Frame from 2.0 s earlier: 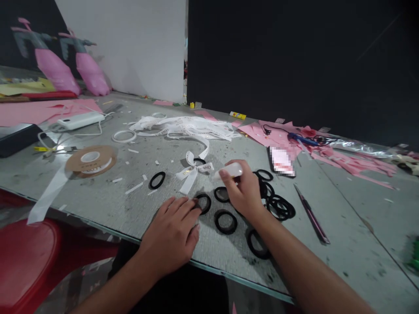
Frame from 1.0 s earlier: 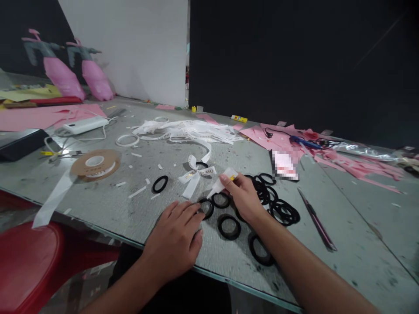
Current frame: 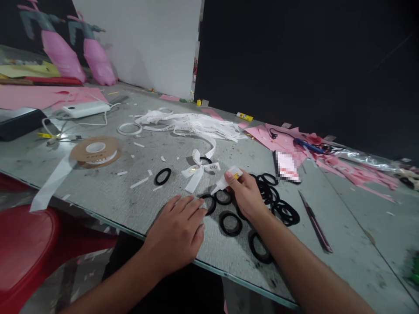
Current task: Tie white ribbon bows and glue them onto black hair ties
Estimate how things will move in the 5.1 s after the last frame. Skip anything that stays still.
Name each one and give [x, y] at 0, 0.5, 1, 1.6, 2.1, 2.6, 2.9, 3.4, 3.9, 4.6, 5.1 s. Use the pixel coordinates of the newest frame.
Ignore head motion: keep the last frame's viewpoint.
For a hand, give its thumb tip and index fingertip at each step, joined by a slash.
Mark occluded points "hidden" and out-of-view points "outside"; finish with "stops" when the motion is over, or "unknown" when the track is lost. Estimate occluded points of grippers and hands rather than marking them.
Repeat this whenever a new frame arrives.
small glue bottle with yellow label: [228, 178] [234, 172] [255, 171] [230, 175] [231, 177] [230, 178] [229, 178] [228, 178] [229, 179] [230, 180] [245, 171]
right hand: [226, 170]/[227, 180] [227, 171]/[232, 175] [237, 169]/[241, 167] [230, 171]/[229, 171] [228, 170]/[232, 178] [226, 172]/[231, 179] [225, 171]/[230, 179] [225, 171]/[229, 179] [225, 171]/[229, 178] [226, 173]/[232, 179] [246, 165]/[251, 170]

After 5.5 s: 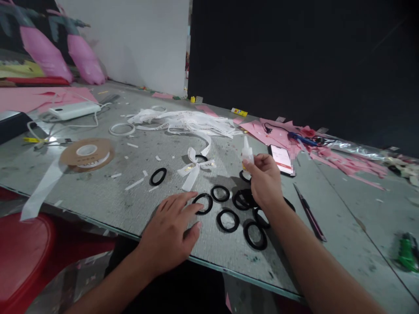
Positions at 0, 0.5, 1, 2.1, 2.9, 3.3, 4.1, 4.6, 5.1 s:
small glue bottle with yellow label: [247, 154] [243, 159] [239, 161] [237, 162] stops
white ribbon bow: [196, 167] [199, 166] [198, 142] [180, 142] [178, 172] [177, 199] [199, 195] [195, 194] [193, 193]
black hair tie: [203, 204] [203, 204] [203, 204] [203, 204] [203, 204] [201, 203] hidden hidden [191, 201]
black hair tie: [201, 159] [201, 159] [198, 147] [181, 160] [219, 172] [202, 163] stops
left hand: [194, 221]/[201, 207] [197, 166]/[200, 164] [198, 150]/[193, 149] [182, 147]/[181, 151] [185, 169]/[179, 175] [176, 198]/[180, 191] [192, 191]/[194, 189] [191, 191]/[193, 189] [182, 180]/[182, 168]
right hand: [244, 160]/[256, 160] [235, 166]/[249, 162] [235, 167]/[249, 162] [240, 163]/[254, 159] [227, 167]/[222, 162] [202, 209]/[215, 210] [214, 185]/[213, 180] [201, 192]/[195, 192] [204, 187]/[198, 183]

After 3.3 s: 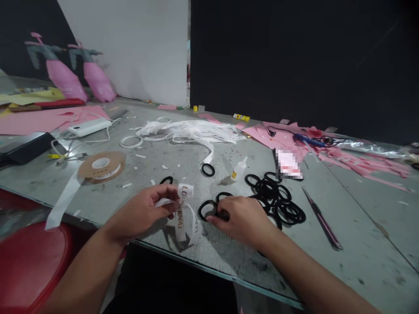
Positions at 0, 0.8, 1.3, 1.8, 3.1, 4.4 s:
white ribbon bow: [184, 207] [204, 201] [201, 201] [198, 199] [188, 188] [225, 154]
black hair tie: [208, 210] hidden hidden [198, 209] hidden hidden
bunch of white printed ribbon strips: [191, 131] [191, 131] [191, 131] [191, 131] [191, 131] [200, 130]
left hand: [183, 206]/[186, 198] [198, 198]/[200, 197] [197, 198]/[199, 196] [188, 188]/[188, 176] [156, 211]/[163, 209] [189, 135]/[197, 116]
right hand: [208, 216]/[221, 217] [218, 192]/[218, 186] [206, 198]/[201, 199] [209, 194]/[203, 190] [193, 189]/[194, 188] [228, 159]/[229, 158]

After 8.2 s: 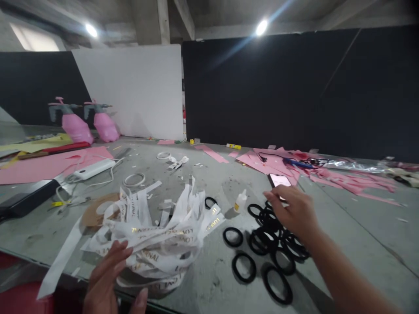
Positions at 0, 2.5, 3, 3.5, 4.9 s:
small glue bottle with yellow label: [240, 201] [240, 201] [315, 197] [253, 204] [237, 245]
bunch of white printed ribbon strips: [156, 237] [161, 231] stops
right hand: [267, 191]/[271, 202] [354, 182]/[353, 184] [301, 197]/[307, 190] [264, 213]/[252, 204] [252, 257]/[238, 239]

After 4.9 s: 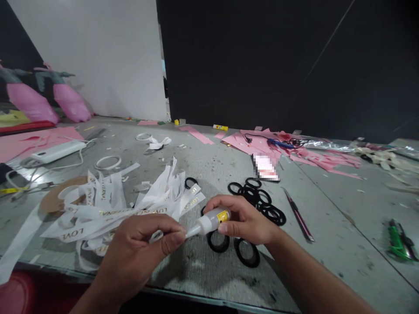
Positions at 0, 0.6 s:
small glue bottle with yellow label: [211, 222] [209, 210]
left hand: [186, 233]/[184, 245] [172, 207]/[175, 217]
right hand: [217, 232]/[207, 217] [215, 219]/[207, 207]

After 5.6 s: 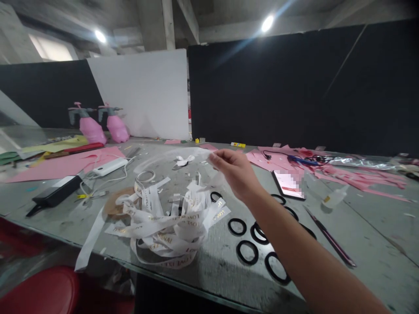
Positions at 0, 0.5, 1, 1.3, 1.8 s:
single white ribbon strip: [187, 153] [234, 167] [227, 175] [231, 180] [235, 153]
right hand: [209, 155]/[211, 163] [240, 159]/[244, 167] [234, 177]/[236, 183] [239, 184]/[241, 193] [259, 165]/[260, 169]

